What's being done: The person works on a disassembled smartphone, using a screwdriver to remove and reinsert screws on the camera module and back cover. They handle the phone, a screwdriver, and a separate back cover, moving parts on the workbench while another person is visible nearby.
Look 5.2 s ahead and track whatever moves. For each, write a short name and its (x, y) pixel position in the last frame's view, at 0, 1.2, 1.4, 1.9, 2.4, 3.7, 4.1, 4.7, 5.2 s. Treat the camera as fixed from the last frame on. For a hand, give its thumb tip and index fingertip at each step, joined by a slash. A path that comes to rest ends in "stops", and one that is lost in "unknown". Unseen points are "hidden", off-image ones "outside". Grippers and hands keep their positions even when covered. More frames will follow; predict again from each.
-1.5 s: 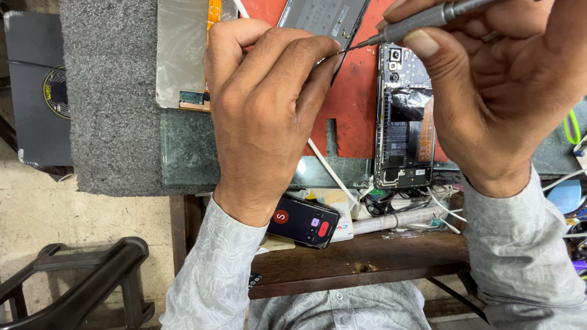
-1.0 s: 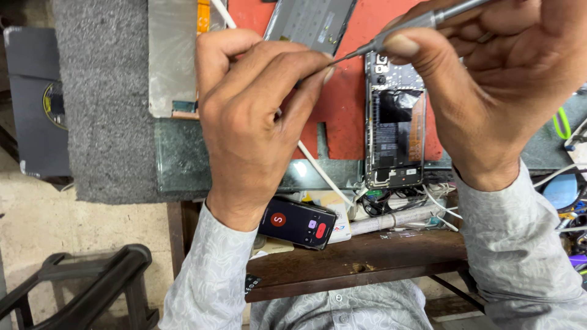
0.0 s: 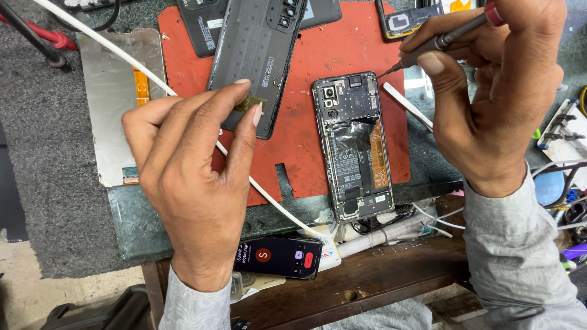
silver precision screwdriver with red cap: (440, 42) (428, 51) (430, 37) (341, 49) (366, 50) (391, 76) (437, 75) (493, 73) (494, 71)
black smartphone with working screen: (274, 257) (274, 257) (274, 257) (274, 257) (274, 257) (274, 257) (265, 241) (251, 278) (191, 177)
left hand: (260, 113)/(245, 85) (258, 112)/(249, 87) (260, 113)/(250, 86) (262, 118)/(250, 90) (266, 118)/(247, 90) (264, 145)/(237, 121) (230, 276)/(244, 240) outside/(248, 284) (140, 209)/(204, 157)
right hand: (440, 68)/(481, 20) (434, 54)/(464, 18) (426, 49)/(459, 12) (346, 64)/(371, 25) (354, 64)/outside (372, 96)/(398, 64) unknown

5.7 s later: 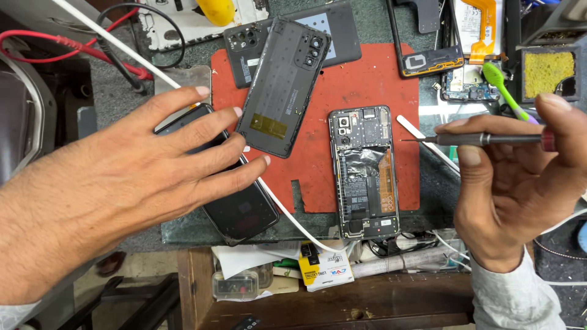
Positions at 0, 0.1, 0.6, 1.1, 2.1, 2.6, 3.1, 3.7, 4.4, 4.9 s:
silver precision screwdriver with red cap: (482, 139) (483, 135) (460, 125) (464, 121) (433, 112) (340, 116) (435, 142) (437, 159) (410, 207) (410, 134)
black smartphone with working screen: (216, 174) (219, 175) (219, 180) (217, 187) stops
left hand: (167, 174)/(258, 148) (172, 179)/(256, 149) (168, 188)/(253, 152) (352, 216)/(354, 183) (370, 223)/(365, 197) (369, 228)/(334, 248) (321, 192)/(292, 172) (327, 192)/(316, 177) (327, 195)/(318, 175) (308, 189)/(297, 174)
right hand: (469, 142)/(541, 118) (468, 141)/(538, 115) (453, 125)/(507, 95) (478, 110)/(486, 85) (418, 116)/(444, 65) (349, 115)/(365, 90) (431, 148)/(464, 126) (436, 162)/(467, 135) (418, 198)/(442, 166) (416, 129)/(443, 85)

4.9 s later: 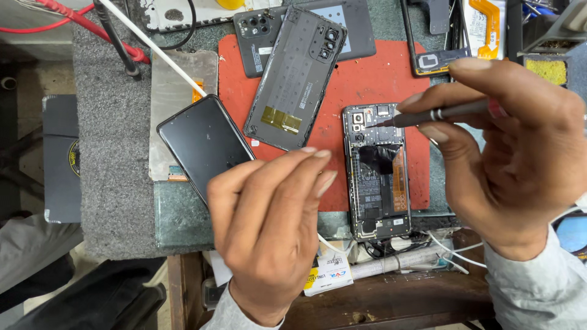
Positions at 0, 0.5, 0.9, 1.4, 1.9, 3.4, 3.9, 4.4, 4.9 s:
silver precision screwdriver with red cap: (437, 115) (418, 113) (411, 113) (401, 112) (396, 108) (476, 188) (478, 214) (483, 220) (494, 166)
left hand: (327, 171)/(318, 154) (259, 204)/(251, 192) (242, 185)/(228, 173) (263, 181)/(244, 167) (266, 171)/(251, 161) (367, 207)/(366, 189) (365, 214)/(367, 191) (369, 218)/(371, 196) (406, 226)/(389, 199)
right hand: (438, 112)/(482, 63) (414, 116)/(440, 64) (403, 120)/(428, 67) (404, 109)/(413, 69) (399, 104)/(400, 71) (462, 192)/(535, 158) (464, 217)/(543, 178) (464, 233)/(532, 193) (483, 173)/(554, 129)

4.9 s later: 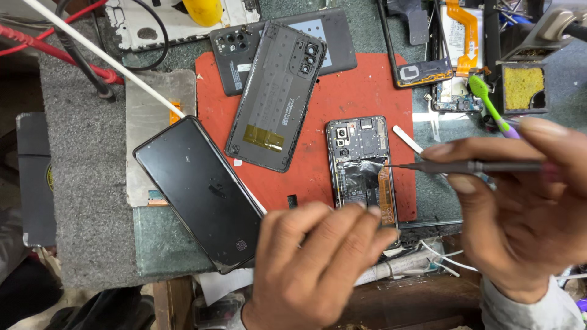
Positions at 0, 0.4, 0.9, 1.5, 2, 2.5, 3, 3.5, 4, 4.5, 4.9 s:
silver precision screwdriver with red cap: (472, 167) (413, 152) (398, 152) (394, 144) (388, 147) (377, 96) (393, 95) (450, 176) (442, 181) (449, 188) (448, 201)
left hand: (391, 230)/(373, 205) (411, 259)/(386, 239) (412, 259)/(387, 238) (411, 259)/(390, 242) (411, 260)/(388, 241) (403, 261)/(388, 244) (398, 251)/(369, 235) (351, 209)/(337, 191) (350, 213)/(344, 199) (347, 211)/(343, 195) (345, 211)/(342, 195)
right hand: (463, 173)/(526, 131) (406, 160)/(441, 112) (391, 153)/(413, 112) (403, 153)/(411, 113) (385, 149)/(401, 110) (367, 102)/(403, 57) (394, 110)/(424, 83) (452, 179)/(490, 160) (438, 183)/(478, 162) (441, 186)/(489, 172) (437, 197)/(490, 170)

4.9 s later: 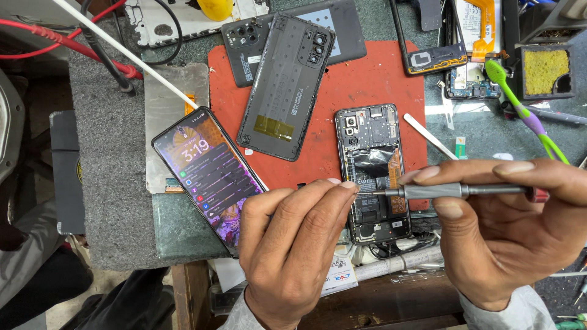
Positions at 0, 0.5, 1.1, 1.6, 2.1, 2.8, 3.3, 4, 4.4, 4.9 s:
silver precision screwdriver with red cap: (461, 191) (452, 205) (485, 124) (451, 125) (439, 125) (471, 128) (435, 153) (416, 151) (389, 145) (371, 147)
left hand: (351, 200)/(347, 184) (349, 198)/(344, 181) (381, 214)/(372, 196) (409, 245)/(398, 224) (417, 252)/(403, 232) (412, 226)/(374, 185) (409, 207)/(367, 186) (405, 201)/(366, 190) (401, 202)/(367, 190) (400, 205)/(368, 186)
right hand: (450, 187)/(508, 159) (438, 197)/(500, 165) (475, 134)/(540, 100) (437, 132)/(494, 97) (424, 132)/(482, 95) (453, 136)/(526, 102) (433, 156)/(493, 109) (409, 157)/(454, 110) (402, 153)/(406, 102) (411, 144)/(381, 124)

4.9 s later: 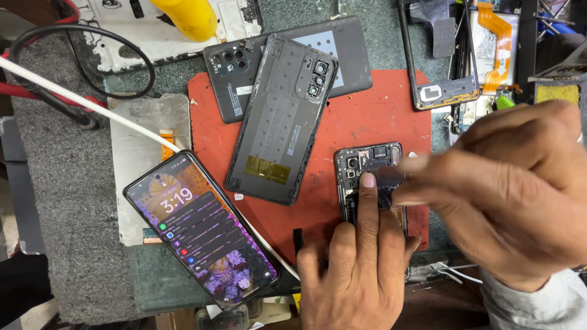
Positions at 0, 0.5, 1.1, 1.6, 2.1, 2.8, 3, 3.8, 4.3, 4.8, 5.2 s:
silver precision screwdriver with red cap: (396, 175) (391, 172) (544, 169) (496, 205) (469, 128) (505, 201) (494, 198) (487, 210) (460, 205) (436, 205) (424, 212)
left hand: (417, 228)/(381, 206) (421, 228)/(382, 202) (418, 235)/(391, 217) (392, 238)/(381, 218) (345, 215)/(343, 180) (382, 216)/(376, 195) (386, 219)/(376, 202) (371, 227)/(376, 215) (355, 243)/(333, 204) (331, 217)/(321, 189) (327, 195)/(324, 169)
right hand: (440, 172)/(412, 153) (403, 173)/(417, 149) (500, 176)/outside (468, 203)/(569, 172) (456, 136)/(510, 135) (492, 201)/(560, 184) (481, 201)/(547, 184) (469, 205)/(536, 192) (440, 195)/(512, 175) (420, 195)/(458, 172) (417, 208)/(429, 181)

